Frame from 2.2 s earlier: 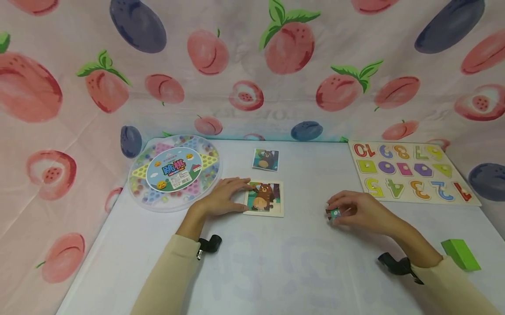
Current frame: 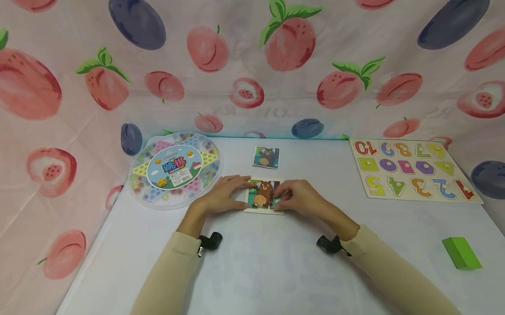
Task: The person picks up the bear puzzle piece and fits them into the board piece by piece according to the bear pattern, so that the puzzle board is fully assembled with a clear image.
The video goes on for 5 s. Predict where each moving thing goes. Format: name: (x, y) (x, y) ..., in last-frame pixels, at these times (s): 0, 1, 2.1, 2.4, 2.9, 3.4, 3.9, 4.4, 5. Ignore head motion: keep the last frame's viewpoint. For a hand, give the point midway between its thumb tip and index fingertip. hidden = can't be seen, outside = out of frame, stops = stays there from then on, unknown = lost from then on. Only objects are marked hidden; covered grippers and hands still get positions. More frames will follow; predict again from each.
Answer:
right hand: (275, 203) (275, 207) (262, 203) (262, 203) (262, 203) (265, 203) (266, 203) (275, 205) (274, 206)

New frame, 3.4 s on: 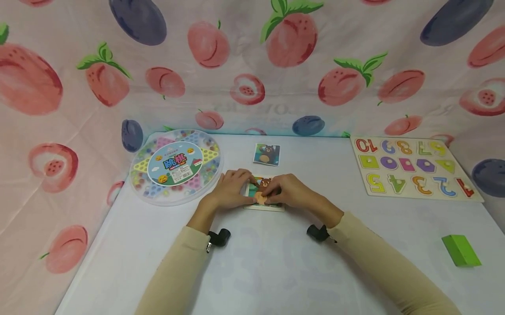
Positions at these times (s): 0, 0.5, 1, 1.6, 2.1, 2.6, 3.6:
right hand: (265, 200) (266, 200) (276, 202) (274, 203) (274, 203) (276, 202) (278, 201)

